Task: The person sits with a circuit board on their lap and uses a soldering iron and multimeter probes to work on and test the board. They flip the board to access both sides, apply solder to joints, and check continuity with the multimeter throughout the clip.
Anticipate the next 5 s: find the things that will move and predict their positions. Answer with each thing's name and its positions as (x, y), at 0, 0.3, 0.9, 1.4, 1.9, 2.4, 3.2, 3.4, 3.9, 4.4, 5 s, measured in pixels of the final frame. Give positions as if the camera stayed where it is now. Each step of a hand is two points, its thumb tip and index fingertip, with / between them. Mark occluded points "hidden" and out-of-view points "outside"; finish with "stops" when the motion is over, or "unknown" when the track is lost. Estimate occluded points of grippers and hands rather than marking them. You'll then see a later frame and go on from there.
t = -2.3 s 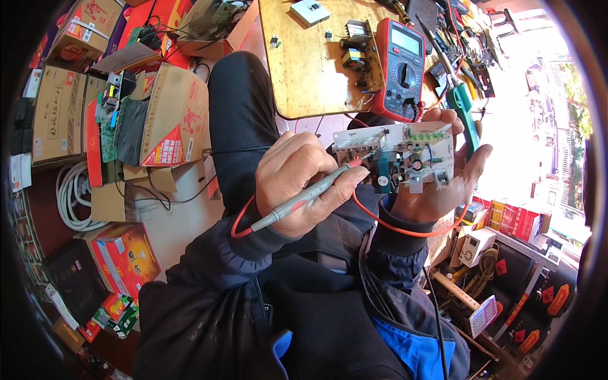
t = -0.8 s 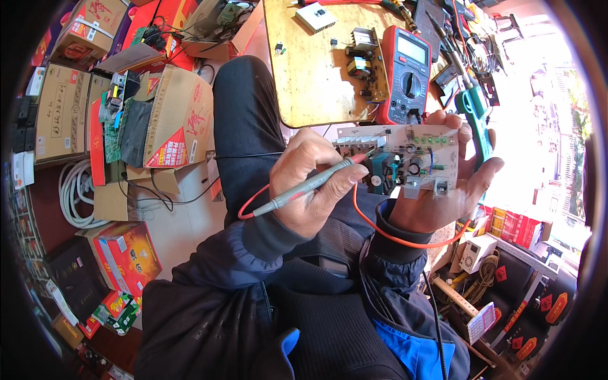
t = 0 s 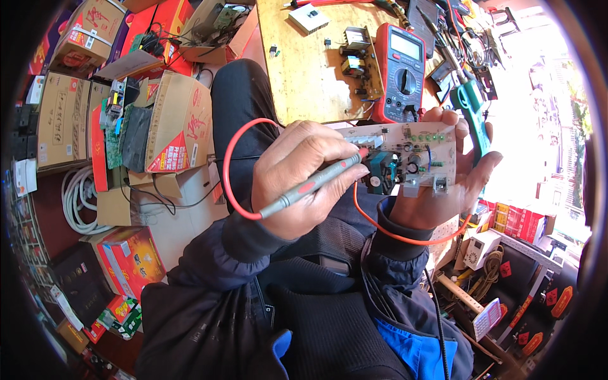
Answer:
circuit board: (397, 155) (401, 159) (402, 165) (402, 166) (404, 166) (402, 166) (400, 167) (401, 169) (393, 167) (243, 120) (197, 121)
grey multimeter probe with red lead: (315, 182) (329, 202) (330, 201) (343, 172) (376, 105) (389, 85) (399, 87) (404, 88) (381, 81) (220, 32) (185, 59)
green soldering iron with orange cord: (468, 101) (468, 104) (471, 111) (466, 110) (463, 107) (464, 108) (467, 111) (469, 112) (466, 106) (476, 146) (355, 189)
left hand: (356, 171)/(349, 149) (352, 183)/(364, 166) (356, 178)/(371, 168) (367, 163)/(384, 155) (378, 147)/(384, 133) (401, 133)/(403, 125) (400, 131)/(403, 130) (398, 132)/(403, 133) (381, 123)/(386, 127) (216, 87)/(266, 68) (193, 83)/(207, 74)
right hand: (496, 165)/(491, 122) (495, 163)/(486, 123) (497, 177)/(494, 138) (496, 176)/(492, 134) (497, 175)/(489, 131) (496, 172)/(488, 132) (496, 178)/(490, 136) (496, 184)/(492, 139) (496, 193)/(491, 134) (500, 243)/(505, 168) (391, 244)/(400, 192)

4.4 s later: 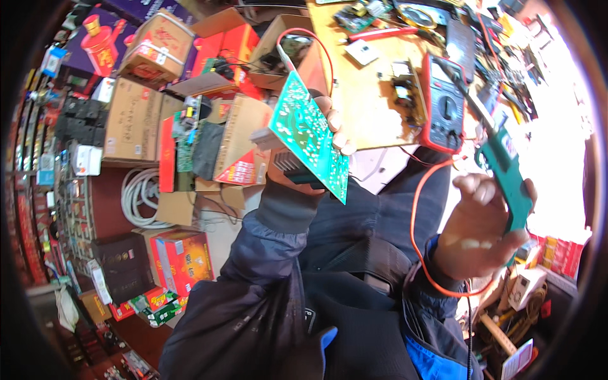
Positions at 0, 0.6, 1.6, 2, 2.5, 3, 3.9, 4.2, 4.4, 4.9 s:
circuit board: (309, 138) (270, 137) (272, 145) (271, 145) (271, 145) (271, 144) (270, 147) (271, 147) (273, 144) (318, 121)
grey multimeter probe with red lead: (290, 66) (261, 85) (262, 88) (262, 87) (263, 86) (264, 85) (265, 85) (265, 85) (265, 88) (281, 68)
green soldering iron with orange cord: (500, 157) (396, 198) (382, 196) (383, 195) (382, 194) (382, 196) (384, 198) (392, 197) (430, 192) (443, 138)
left hand: (288, 110)/(327, 97) (267, 106)/(280, 99) (271, 112)/(284, 115) (273, 110)/(283, 115) (270, 108)/(283, 111) (271, 106)/(284, 115) (273, 112)/(284, 102) (273, 113)/(286, 101) (271, 113)/(285, 103) (285, 110)/(318, 88)
right hand: (526, 252)/(528, 175) (424, 247)/(435, 203) (410, 239)/(416, 199) (415, 236)/(416, 195) (415, 236)/(417, 195) (411, 240)/(419, 201) (409, 241)/(420, 202) (422, 241)/(430, 199) (453, 245)/(463, 195) (452, 188)/(480, 157)

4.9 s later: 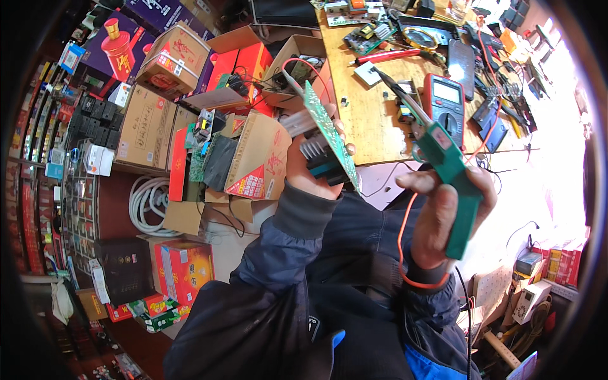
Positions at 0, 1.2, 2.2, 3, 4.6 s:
circuit board: (328, 136) (426, 194) (423, 191) (419, 193) (423, 179)
grey multimeter probe with red lead: (296, 85) (413, 121) (420, 126) (406, 130) (385, 141)
green soldering iron with orange cord: (440, 147) (481, 126) (473, 129) (468, 128) (469, 117)
left hand: (298, 125)/(329, 105) (415, 157)/(417, 166) (418, 158)/(420, 166) (414, 166)/(412, 170) (404, 162)/(408, 155)
right hand: (449, 192)/(475, 164) (511, 177)/(502, 142) (508, 173)/(484, 146) (504, 173)/(487, 140) (507, 158)/(491, 127)

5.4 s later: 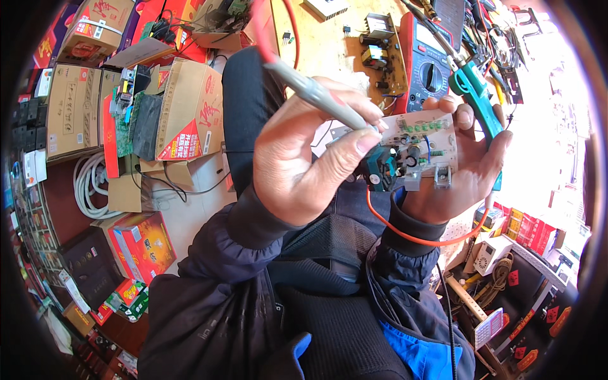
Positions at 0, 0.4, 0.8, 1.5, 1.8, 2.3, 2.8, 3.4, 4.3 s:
circuit board: (397, 151) (404, 150) (405, 150) (403, 153) (406, 154) (405, 154) (400, 160) (412, 156) (417, 157)
grey multimeter probe with red lead: (325, 101) (261, 92) (281, 128) (281, 100) (340, 155) (352, 147) (327, 106) (261, 67) (310, 60)
green soldering iron with orange cord: (469, 84) (477, 88) (482, 92) (486, 96) (487, 94) (484, 95) (483, 93) (492, 99) (492, 104)
left hand: (365, 136)/(366, 112) (307, 123)/(311, 100) (297, 154)/(301, 141) (299, 127)/(332, 110) (378, 160)/(376, 136) (380, 154)/(380, 140) (355, 126)/(364, 127) (293, 71)/(305, 69) (314, 68)/(296, 74)
right hand: (508, 144)/(495, 101) (513, 143)/(502, 106) (519, 156)/(512, 114) (519, 165)/(514, 120) (519, 171)/(514, 125) (516, 173)/(512, 125) (519, 179)/(512, 122) (524, 162)/(514, 122) (523, 165)/(514, 125)

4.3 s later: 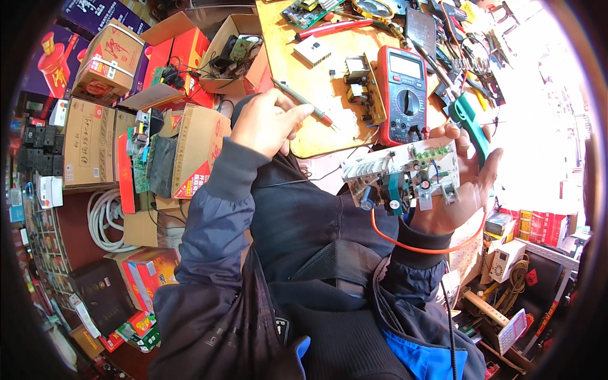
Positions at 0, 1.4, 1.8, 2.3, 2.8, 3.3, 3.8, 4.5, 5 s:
circuit board: (402, 175) (266, 166) (236, 163) (251, 152) (252, 148) (255, 145) (261, 145) stops
green soldering iron with orange cord: (462, 112) (446, 112) (519, 141) (548, 190) (551, 181) (507, 120) (500, 113) (497, 105) (498, 107)
left hand: (308, 110)/(294, 116) (270, 213)/(249, 171) (215, 192)/(221, 159) (223, 172)/(231, 145) (225, 164)/(232, 141) (228, 162)/(233, 140) (235, 161)/(240, 140) stops
right hand: (502, 159)/(484, 125) (449, 197)/(488, 133) (506, 201)/(544, 170) (542, 215)/(554, 209) (544, 211)/(547, 190) (510, 129)/(507, 127) (507, 125)/(497, 125) (500, 116)/(498, 124) (501, 122)/(496, 130)

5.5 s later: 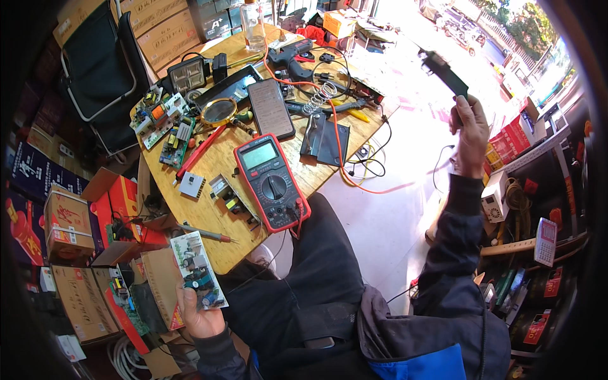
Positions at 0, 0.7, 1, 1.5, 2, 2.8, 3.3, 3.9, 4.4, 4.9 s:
circuit board: (199, 271) (194, 275) (197, 273) (193, 273) stops
green soldering iron with orange cord: (437, 65) (480, 17) (519, 17) hidden (386, 66) outside hidden hidden (410, 83) (377, 75)
left hand: (185, 291)/(185, 272) (182, 295)/(183, 276) (185, 294)/(184, 276) (183, 295)/(179, 273) (178, 296)/(178, 276) (179, 296)/(177, 274) (177, 298)/(175, 277) (174, 296)/(175, 279) (175, 301)/(175, 282) (179, 298)/(177, 278)
right hand: (461, 100)/(454, 99) (510, 45)/(503, 42) (529, 39)/(530, 44) unknown

